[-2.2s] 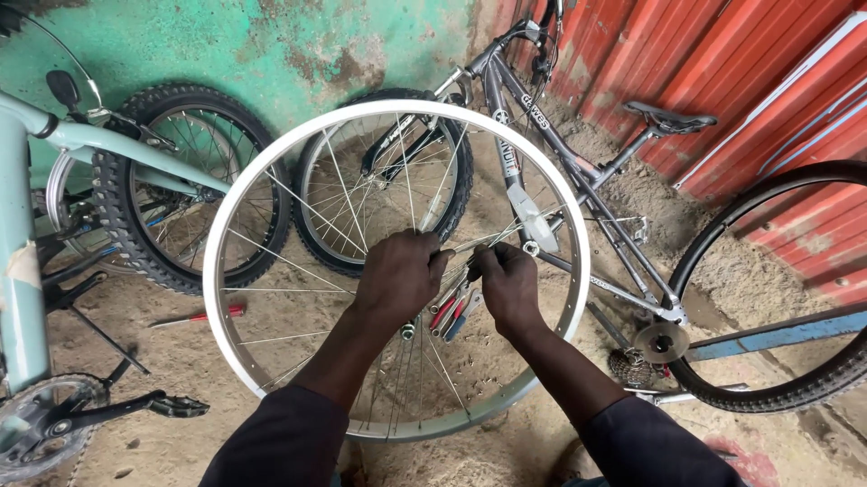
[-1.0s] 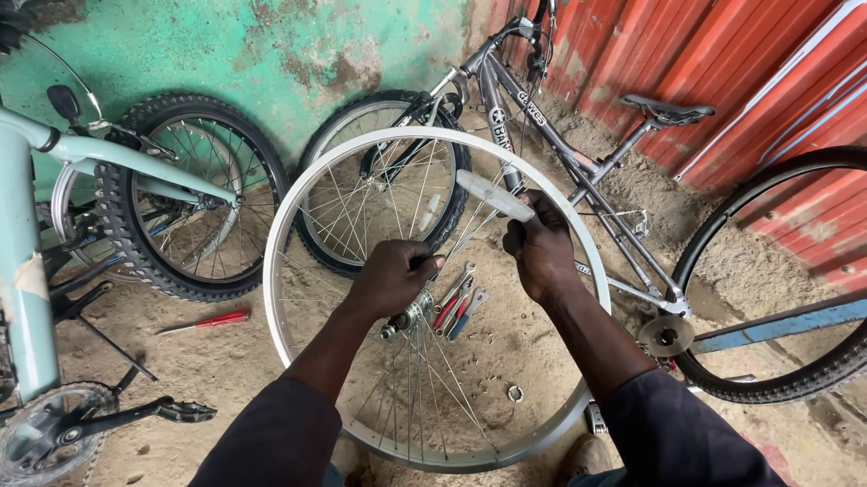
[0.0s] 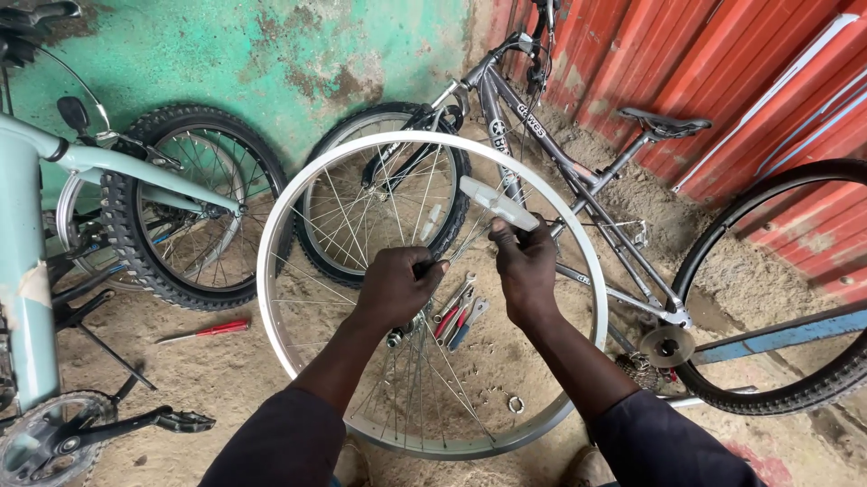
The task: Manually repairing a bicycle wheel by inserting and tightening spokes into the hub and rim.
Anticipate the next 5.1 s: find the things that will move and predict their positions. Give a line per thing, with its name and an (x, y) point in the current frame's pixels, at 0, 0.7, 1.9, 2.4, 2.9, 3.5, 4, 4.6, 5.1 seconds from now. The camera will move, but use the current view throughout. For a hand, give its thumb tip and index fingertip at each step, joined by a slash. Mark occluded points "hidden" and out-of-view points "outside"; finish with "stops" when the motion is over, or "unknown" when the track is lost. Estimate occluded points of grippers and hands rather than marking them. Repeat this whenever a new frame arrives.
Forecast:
silver bicycle wheel without tire: (423, 303) (400, 303) (438, 309) (412, 298) (406, 285) (433, 303) (443, 315) (437, 311) (431, 307)
left hand: (442, 266)/(434, 279) (444, 274)/(431, 284) (465, 280)/(457, 289) (428, 258)/(420, 275) (398, 232)/(399, 259) (457, 262)/(446, 281) (476, 285)/(463, 296) (468, 278)/(453, 294) (440, 252)/(436, 272)
right hand: (495, 222)/(501, 224) (492, 237)/(508, 216) (528, 203)/(532, 229) (533, 227)/(531, 248) (538, 224)/(526, 241) (508, 219)/(523, 216) (510, 227)/(523, 229) (502, 232)/(506, 257) (509, 243)/(501, 256)

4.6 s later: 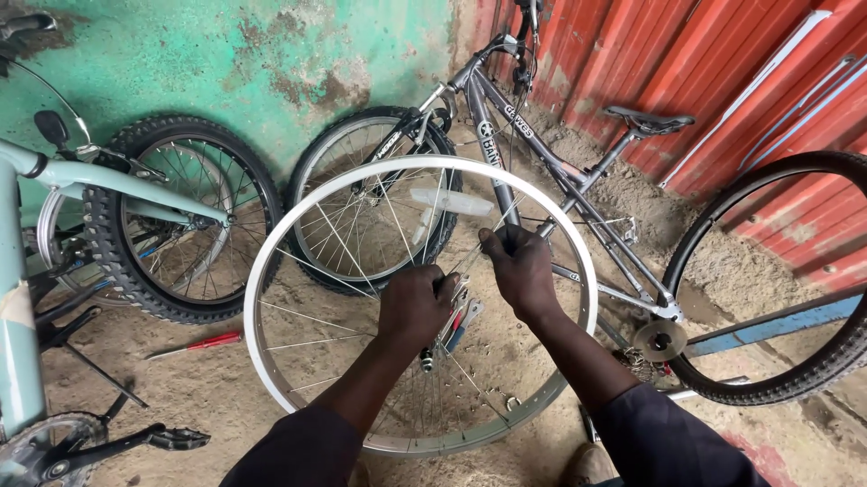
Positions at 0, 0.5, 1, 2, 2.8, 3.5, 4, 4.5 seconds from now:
silver bicycle wheel without tire: (423, 317) (416, 312) (432, 327) (434, 335) (459, 352) stops
left hand: (452, 282)/(438, 298) (423, 257)/(420, 277) (454, 285)/(448, 306) (448, 285)/(442, 306) (470, 298)/(463, 323) (466, 290)/(452, 322) (468, 290)/(453, 322) (475, 292)/(459, 322)
right hand: (484, 233)/(489, 259) (492, 244)/(485, 258) (469, 252)/(464, 240) (478, 248)/(487, 273) (480, 237)/(475, 260) (486, 243)/(476, 256) (488, 232)/(483, 236) (476, 235)/(498, 213)

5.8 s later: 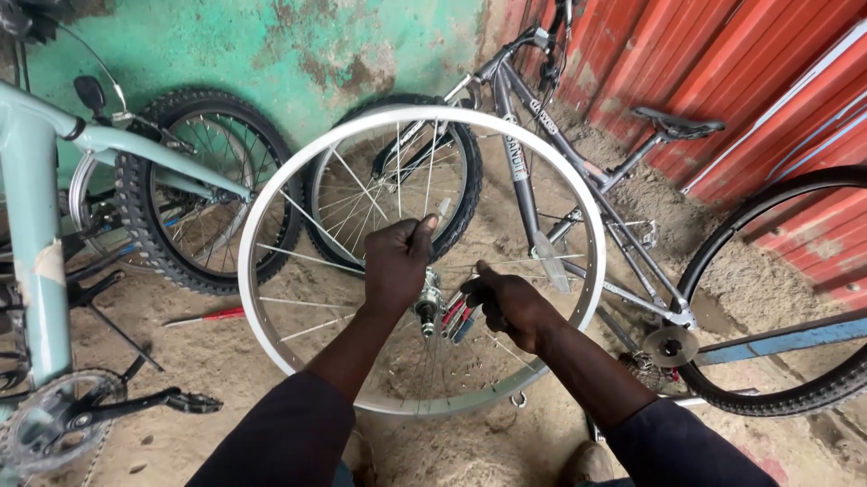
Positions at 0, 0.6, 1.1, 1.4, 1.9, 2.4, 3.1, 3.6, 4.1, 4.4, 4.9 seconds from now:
silver bicycle wheel without tire: (425, 281) (430, 303) (449, 291) (458, 281) (457, 281) (455, 284) (451, 282) (443, 284) (441, 281) (450, 286) (476, 302)
left hand: (428, 217)/(428, 258) (450, 243)/(444, 271) (440, 285)/(442, 260) (451, 278)/(454, 277) (444, 257)/(442, 272) (448, 257)/(444, 272) (439, 253)/(439, 269) (430, 254)/(431, 271) (424, 254)/(429, 267) (438, 258)/(440, 271) (460, 269)/(461, 280)
right hand: (484, 259)/(465, 292) (447, 287)/(450, 305) (458, 253)/(451, 279) (475, 235)/(463, 258) (500, 236)/(487, 238) (479, 267)/(473, 283) (473, 307)/(481, 300) (473, 312)/(483, 309) (489, 307)/(495, 306) (515, 264)/(512, 256) (490, 248)/(501, 222)

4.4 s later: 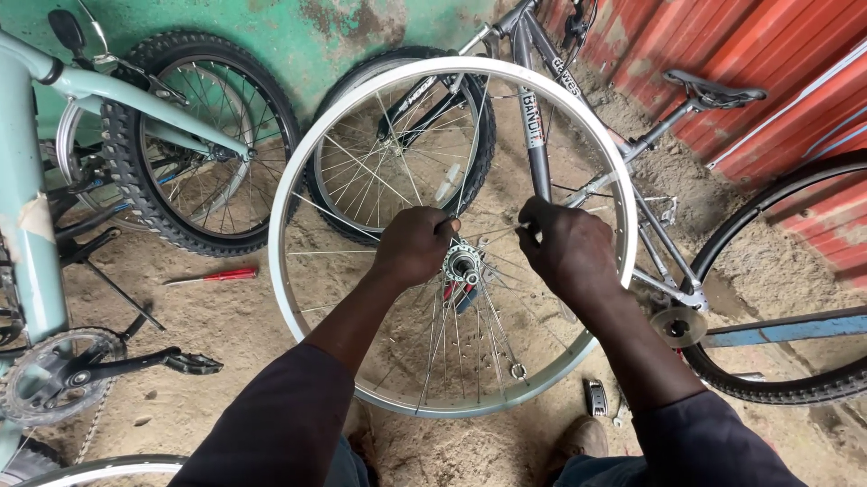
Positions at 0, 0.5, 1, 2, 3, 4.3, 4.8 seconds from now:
silver bicycle wheel without tire: (458, 257) (485, 274) (489, 274) (484, 266) (471, 261) (478, 256) (473, 278)
left hand: (447, 227)/(447, 241) (470, 239)/(471, 251) (480, 248)/(483, 258) (481, 270)/(479, 266) (439, 194)/(453, 211) (450, 208)/(462, 233) (471, 226)/(482, 230)
right hand: (527, 236)/(525, 227) (503, 218)/(517, 190) (506, 204)/(502, 212) (504, 213)/(493, 227) (488, 231)/(494, 246) (492, 225)/(501, 241) (501, 220)/(495, 252)

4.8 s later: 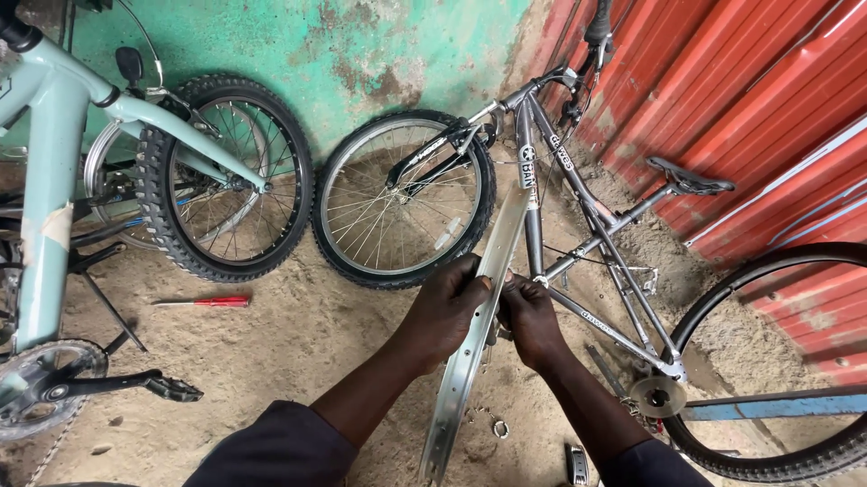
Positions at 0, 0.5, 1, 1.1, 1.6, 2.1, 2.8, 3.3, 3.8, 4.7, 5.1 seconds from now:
silver bicycle wheel without tire: (477, 325) (476, 338) (481, 339) (479, 340) (460, 339) (432, 336) (440, 334) (436, 337) (442, 331) (467, 321) (470, 323)
left hand: (481, 275)/(490, 281) (442, 247)/(468, 262) (440, 259)/(479, 281) (432, 260)/(479, 280) (424, 247)/(474, 278) (409, 266)/(444, 291) (397, 287)/(427, 310) (405, 288)/(430, 309) (446, 263)/(467, 287) (489, 257)/(485, 274) (499, 241)/(503, 285)
right hand: (507, 273)/(499, 302) (484, 282)/(478, 306) (485, 273)/(476, 292) (486, 273)/(476, 290) (485, 274)/(483, 293) (537, 266)/(522, 262) (507, 277)/(510, 279) (521, 260)/(527, 256) (528, 254)/(525, 248) (516, 243)/(514, 236) (526, 240)/(525, 233)

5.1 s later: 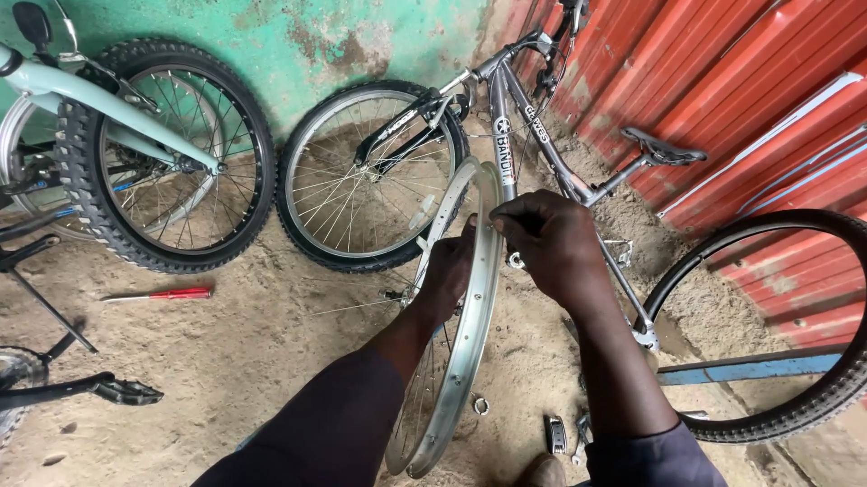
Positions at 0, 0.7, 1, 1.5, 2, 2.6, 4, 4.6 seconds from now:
left hand: (472, 223)/(478, 269) (477, 224)/(475, 274) (477, 221)/(474, 270) (476, 221)/(472, 269) (475, 223)/(474, 275) (482, 225)/(475, 274) (485, 231)/(471, 280) (474, 236)/(465, 280)
right hand: (501, 222)/(500, 214) (502, 222)/(502, 214) (501, 222)/(500, 212) (500, 225)/(498, 215) (495, 233)/(494, 225) (504, 238)/(509, 227) (497, 243)/(502, 237) (491, 246)/(493, 238)

